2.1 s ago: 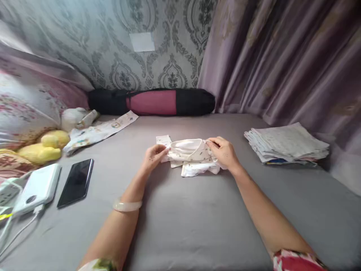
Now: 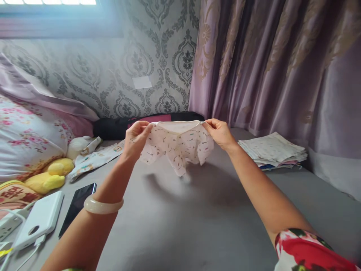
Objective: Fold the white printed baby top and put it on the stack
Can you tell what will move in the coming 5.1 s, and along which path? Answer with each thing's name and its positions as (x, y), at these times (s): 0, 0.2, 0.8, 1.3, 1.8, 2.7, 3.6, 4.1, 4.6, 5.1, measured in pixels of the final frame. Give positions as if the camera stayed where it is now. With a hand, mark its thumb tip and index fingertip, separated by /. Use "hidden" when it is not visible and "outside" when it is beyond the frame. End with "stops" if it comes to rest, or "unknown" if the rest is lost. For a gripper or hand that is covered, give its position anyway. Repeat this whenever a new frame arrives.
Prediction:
white printed baby top: (178, 145) (177, 145) (177, 164) (179, 190) (179, 192) (180, 181) stops
left hand: (154, 125)/(151, 127) (154, 126)/(151, 128) (139, 132)/(140, 131) (162, 160)/(162, 163) (166, 162)/(164, 164) (165, 154)/(165, 155) (147, 164)/(144, 168) (142, 162)/(140, 162) (133, 166)/(130, 168) (135, 162)/(132, 161)
right hand: (201, 122)/(202, 126) (201, 123)/(200, 126) (211, 129)/(207, 131) (195, 158)/(195, 160) (191, 159)/(191, 162) (190, 153)/(190, 154) (210, 164)/(212, 165) (215, 157)/(215, 158) (228, 165)/(227, 165) (225, 159)/(225, 159)

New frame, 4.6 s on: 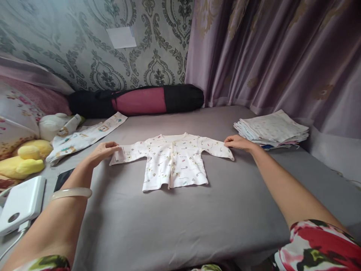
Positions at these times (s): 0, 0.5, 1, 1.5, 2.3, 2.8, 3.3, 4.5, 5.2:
left hand: (122, 147)/(119, 150) (124, 143)/(121, 143) (138, 165)/(135, 168) (146, 179)/(147, 170) (144, 180)/(149, 178) (153, 175)/(148, 181) (168, 162)/(166, 152) (173, 178)/(168, 173) (173, 178)/(169, 185)
right hand: (226, 145)/(224, 146) (223, 139)/(223, 139) (209, 162)/(208, 162) (203, 173)/(200, 173) (208, 173)/(198, 177) (203, 172)/(200, 177) (180, 166)/(181, 154) (177, 183)/(178, 177) (181, 159)/(182, 165)

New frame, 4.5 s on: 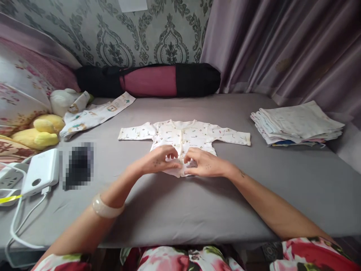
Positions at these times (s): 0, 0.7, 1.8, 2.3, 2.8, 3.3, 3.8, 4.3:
left hand: (181, 164)/(177, 159) (182, 164)/(177, 170) (189, 132)/(192, 127) (192, 130)/(193, 125) (184, 123)/(184, 124) (183, 121)/(183, 121) (204, 131)/(205, 127) (206, 131)/(207, 124)
right hand: (185, 169)/(186, 164) (192, 146)/(191, 153) (186, 153)/(185, 143) (191, 154)/(193, 141) unknown

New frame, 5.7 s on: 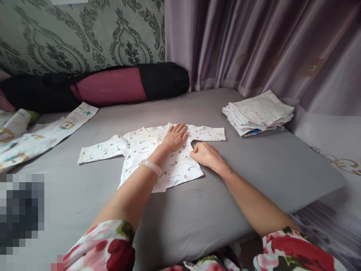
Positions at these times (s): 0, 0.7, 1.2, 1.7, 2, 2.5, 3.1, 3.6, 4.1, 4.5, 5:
left hand: (187, 134)/(187, 127) (182, 135)/(186, 129) (186, 137)/(186, 128) (187, 137)/(187, 129) (188, 137)/(187, 128) (192, 139)/(190, 129) (191, 139)/(188, 125) (152, 139)/(155, 131) (151, 144)/(154, 130) (149, 143)/(156, 140) (150, 144)/(155, 141)
right hand: (195, 153)/(195, 155) (219, 133)/(224, 132) (219, 130)/(223, 126) (221, 123)/(220, 126) (223, 122)/(224, 122) (218, 110)/(218, 107) (192, 115)/(191, 111) (172, 124)/(170, 120) (151, 141)/(154, 134) (161, 137)/(165, 130) (172, 137)/(179, 128)

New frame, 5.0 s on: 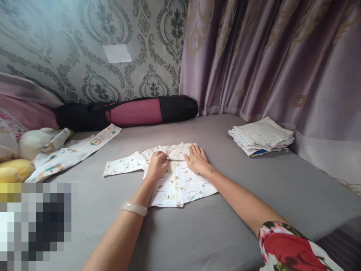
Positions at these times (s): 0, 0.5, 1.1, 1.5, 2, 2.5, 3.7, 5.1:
left hand: (165, 161)/(169, 158) (168, 156)/(169, 160) (168, 159)/(170, 154) (170, 156)/(169, 150) (172, 158)/(173, 152) (173, 158)/(173, 151) (165, 169)/(160, 160) (162, 170)/(155, 158)
right hand: (185, 155)/(190, 147) (197, 143)/(198, 146) (196, 144)/(195, 143) (198, 143)/(198, 142) (176, 158)/(174, 149) (180, 153)/(183, 145) (188, 151)/(191, 143) (152, 154)/(154, 149)

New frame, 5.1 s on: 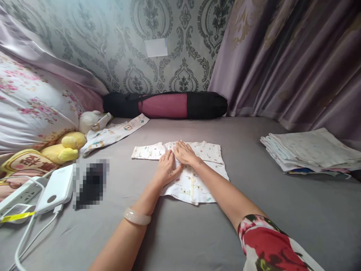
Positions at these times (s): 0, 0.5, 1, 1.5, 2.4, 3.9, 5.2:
left hand: (181, 165)/(175, 152) (154, 150)/(156, 146) (141, 150)/(135, 151) (138, 141)/(135, 142) (172, 129)/(169, 134) (186, 153)/(181, 147) (172, 144)/(172, 144)
right hand: (174, 148)/(176, 143) (171, 151)/(173, 143) (170, 152)/(171, 144) (170, 152)/(170, 144) (181, 146)/(178, 140) (201, 149)/(200, 144) (195, 151)/(195, 145)

